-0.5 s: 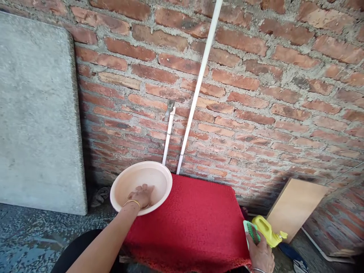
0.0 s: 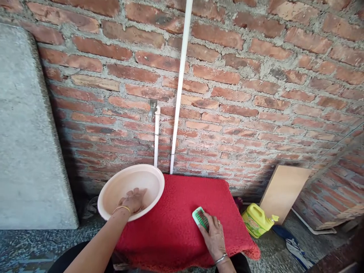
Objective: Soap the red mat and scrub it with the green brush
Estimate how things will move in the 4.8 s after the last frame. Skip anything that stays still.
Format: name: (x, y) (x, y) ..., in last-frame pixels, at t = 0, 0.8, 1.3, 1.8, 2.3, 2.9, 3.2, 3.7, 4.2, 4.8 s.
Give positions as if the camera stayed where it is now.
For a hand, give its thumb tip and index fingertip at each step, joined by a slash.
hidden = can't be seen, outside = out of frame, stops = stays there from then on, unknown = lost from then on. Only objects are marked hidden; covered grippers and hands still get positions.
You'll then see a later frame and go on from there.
green scrub brush: (201, 219) (188, 228) (209, 231) (218, 226) (147, 228) (161, 212) (155, 218) (181, 208) (180, 215) (171, 222)
right hand: (201, 222)/(203, 214) (188, 233)/(190, 221) (208, 236)/(211, 225) (217, 229)/(221, 220) (149, 234)/(148, 221) (163, 214)/(164, 205) (157, 218)/(159, 209) (180, 210)/(185, 203) (180, 217)/(183, 208) (171, 227)/(172, 216)

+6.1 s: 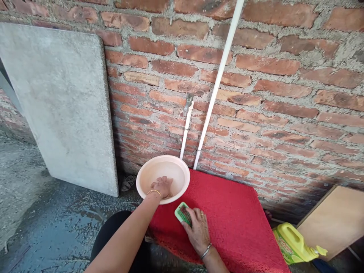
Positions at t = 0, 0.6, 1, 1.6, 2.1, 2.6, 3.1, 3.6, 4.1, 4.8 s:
green scrub brush: (184, 215) (198, 205) (207, 200) (196, 199) (234, 207) (198, 192) (248, 205) (193, 188) (246, 197) (210, 183)
right hand: (185, 220)/(185, 209) (199, 208)/(200, 200) (207, 202)/(210, 195) (197, 203)/(198, 194) (233, 207)/(239, 204) (199, 196)/(200, 188) (246, 204)/(254, 203) (193, 192)/(195, 184) (244, 196)/(253, 196) (210, 184)/(214, 180)

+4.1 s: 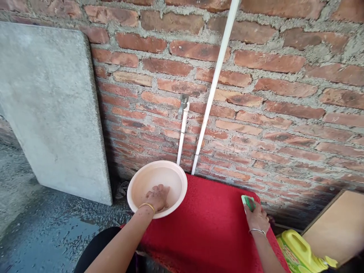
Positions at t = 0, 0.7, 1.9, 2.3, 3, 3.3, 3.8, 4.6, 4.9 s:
green scrub brush: (248, 203) (209, 189) (208, 180) (255, 199) (197, 189) (240, 198) (219, 199) (208, 200) (258, 223)
right hand: (246, 203)/(255, 202) (209, 191)/(213, 186) (208, 182)/(211, 177) (253, 197)/(263, 199) (198, 192)/(200, 185) (241, 200)/(246, 196) (219, 200)/(223, 193) (208, 205)/(211, 195) (255, 221)/(264, 217)

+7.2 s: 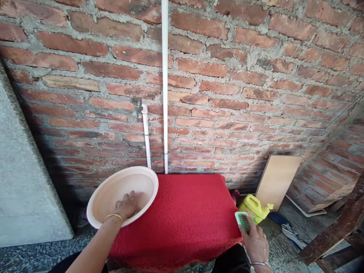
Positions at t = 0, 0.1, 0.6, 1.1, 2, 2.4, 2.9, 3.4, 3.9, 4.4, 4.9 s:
green scrub brush: (243, 223) (246, 224) (187, 226) (218, 218) (228, 218) (201, 210) (175, 209) (233, 208) (153, 221) (237, 202) (175, 213)
right hand: (242, 225)/(247, 217) (244, 225)/(249, 218) (189, 235)/(186, 219) (216, 219)/(220, 209) (228, 219)/(230, 211) (202, 214)/(203, 204) (177, 214)/(175, 204) (230, 206)/(236, 201) (155, 229)/(152, 215) (234, 201)/(238, 196) (177, 219)/(173, 208)

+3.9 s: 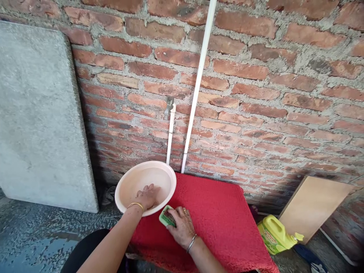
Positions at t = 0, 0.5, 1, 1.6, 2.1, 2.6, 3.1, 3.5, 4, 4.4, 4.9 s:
green scrub brush: (168, 218) (257, 221) (189, 216) (222, 196) (251, 217) (176, 213) (242, 198) (239, 204) (178, 200) (208, 180) (245, 197)
right hand: (169, 227)/(167, 212) (255, 219)/(259, 214) (191, 223)/(188, 209) (222, 198)/(225, 192) (249, 215)/(252, 209) (178, 221)/(174, 208) (241, 198)/(246, 196) (237, 203)/(241, 199) (180, 206)/(177, 196) (208, 182)/(210, 177) (241, 196)/(247, 194)

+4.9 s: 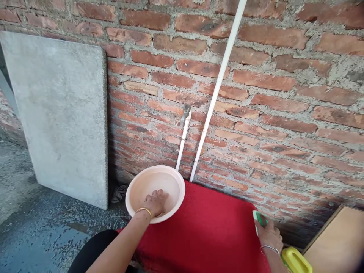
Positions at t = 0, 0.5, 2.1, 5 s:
green scrub brush: (260, 220) (186, 208) (247, 260) (252, 263)
right hand: (256, 217)/(263, 216) (188, 215)/(185, 203) (247, 267)/(248, 252) (239, 261)/(242, 248)

